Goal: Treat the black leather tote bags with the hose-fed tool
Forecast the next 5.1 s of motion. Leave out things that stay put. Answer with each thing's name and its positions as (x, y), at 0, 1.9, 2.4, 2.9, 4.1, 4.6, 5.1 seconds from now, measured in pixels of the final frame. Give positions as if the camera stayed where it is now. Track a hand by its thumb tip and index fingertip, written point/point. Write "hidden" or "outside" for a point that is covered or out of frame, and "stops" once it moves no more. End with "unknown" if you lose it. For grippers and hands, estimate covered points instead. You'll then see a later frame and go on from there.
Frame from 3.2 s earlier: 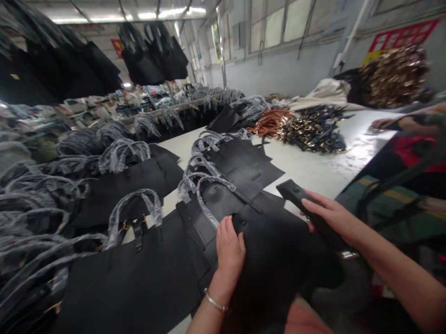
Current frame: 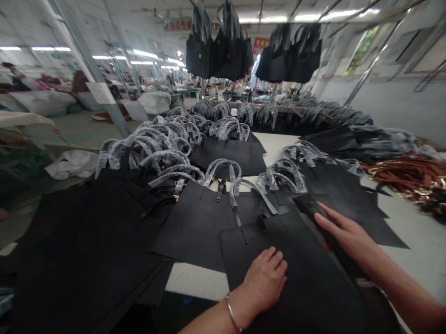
black hose-fed nozzle tool: (321, 223) hidden hidden (361, 276) (406, 305) outside outside
black leather tote panel with wrapped handle: (282, 274) (287, 261) (263, 246) (266, 220) stops
black leather tote panel with wrapped handle: (326, 225) (326, 225) (326, 225) (326, 225) hidden outside (366, 281)
left hand: (288, 279)/(288, 264) (247, 221)/(235, 213) (216, 199)/(220, 195) (281, 209)/(270, 195) unknown

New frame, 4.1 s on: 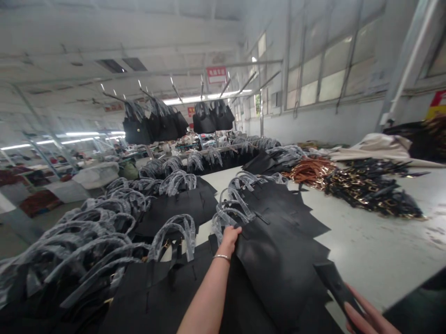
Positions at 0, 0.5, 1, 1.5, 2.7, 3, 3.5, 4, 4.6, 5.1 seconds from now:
black hose-fed nozzle tool: (338, 292) (366, 301) (400, 311) (324, 281) (325, 260) (315, 252) (303, 275) (301, 279) (309, 290) (302, 283)
black leather tote panel with wrapped handle: hidden (286, 226) (277, 300) (282, 302) (285, 288) (283, 289) (276, 291) (278, 305) (285, 304) (278, 281)

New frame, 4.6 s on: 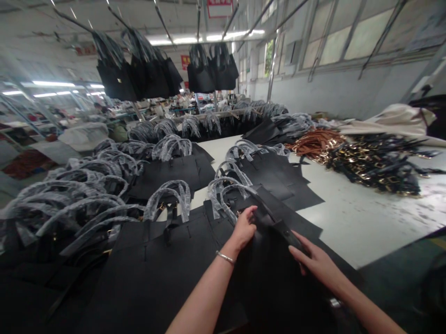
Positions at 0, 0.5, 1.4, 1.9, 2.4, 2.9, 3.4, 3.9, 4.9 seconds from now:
black hose-fed nozzle tool: (296, 250) (290, 244) hidden hidden (295, 247) (278, 256) (294, 262) (287, 259) (273, 263)
black leather tote panel with wrapped handle: (279, 269) (272, 247) (265, 252) (257, 216) (277, 272) (276, 280) (281, 280) (277, 279) (282, 267)
left hand: (257, 228)/(258, 208) (245, 196)/(238, 195) (238, 219)/(247, 205) (241, 216)/(240, 213) (251, 247)/(250, 248) (254, 248)/(257, 246) (266, 254)/(263, 254) (268, 254)/(265, 251) (298, 304)/(292, 280)

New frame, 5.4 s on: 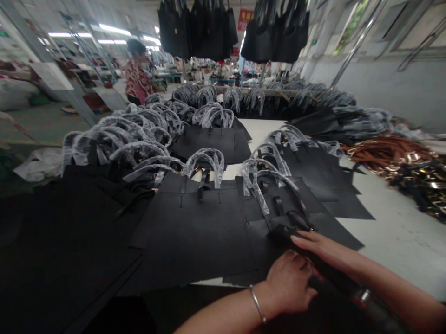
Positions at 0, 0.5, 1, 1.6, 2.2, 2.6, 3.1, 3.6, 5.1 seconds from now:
black hose-fed nozzle tool: (301, 248) (305, 248) (310, 239) (282, 236) (277, 231) (286, 237) (311, 203) outside hidden
black leather tote panel with wrapped handle: (303, 258) (304, 257) (305, 256) (305, 255) (303, 253) (309, 259) (303, 254) (296, 258) (301, 211)
left hand: (322, 295)/(316, 273) (323, 294)/(317, 273) (326, 294)/(320, 268) (334, 292)/(329, 263) (333, 293)/(325, 265) (333, 292)/(328, 266) (326, 281)/(320, 256) (306, 266)/(308, 248) (308, 215)/(303, 202)
right hand: (290, 236)/(288, 242) (291, 238)/(291, 245) (296, 228)/(292, 222) (270, 226)/(272, 232) (264, 220)/(266, 227) (276, 224)/(275, 225) (301, 197)/(296, 193) (435, 310)/(414, 303) unknown

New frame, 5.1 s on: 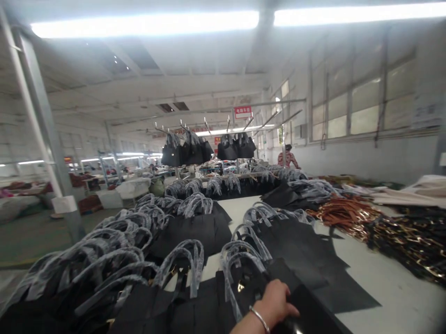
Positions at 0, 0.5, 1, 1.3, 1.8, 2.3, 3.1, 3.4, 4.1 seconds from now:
black leather tote panel with wrapped handle: (293, 314) (302, 317) outside outside outside outside outside outside outside
left hand: (301, 319)/(290, 296) (261, 235)/(284, 255) outside outside outside outside outside outside outside

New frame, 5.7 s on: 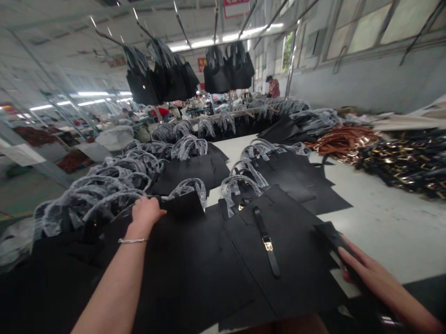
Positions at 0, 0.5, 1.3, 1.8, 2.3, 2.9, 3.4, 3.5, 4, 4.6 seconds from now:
black hose-fed nozzle tool: hidden hidden (304, 258) (293, 251) (295, 250) (302, 259) (298, 237) (298, 237) (293, 237) (293, 237)
black leather tote panel with wrapped handle: (178, 260) (181, 276) (178, 282) stops
black strap with gold buckle: (267, 243) (267, 243) (269, 247) (268, 250) (270, 251) (262, 241) (279, 238) (279, 238) (275, 238) (276, 239)
left hand: (166, 209)/(158, 204) (196, 218)/(188, 211) (269, 243)/(274, 239) (271, 249)/(278, 243) (272, 249)/(277, 244) (264, 241)/(260, 234) (280, 233)/(271, 231) (281, 234)/(273, 232) (277, 233)/(275, 237) (278, 232)/(274, 238)

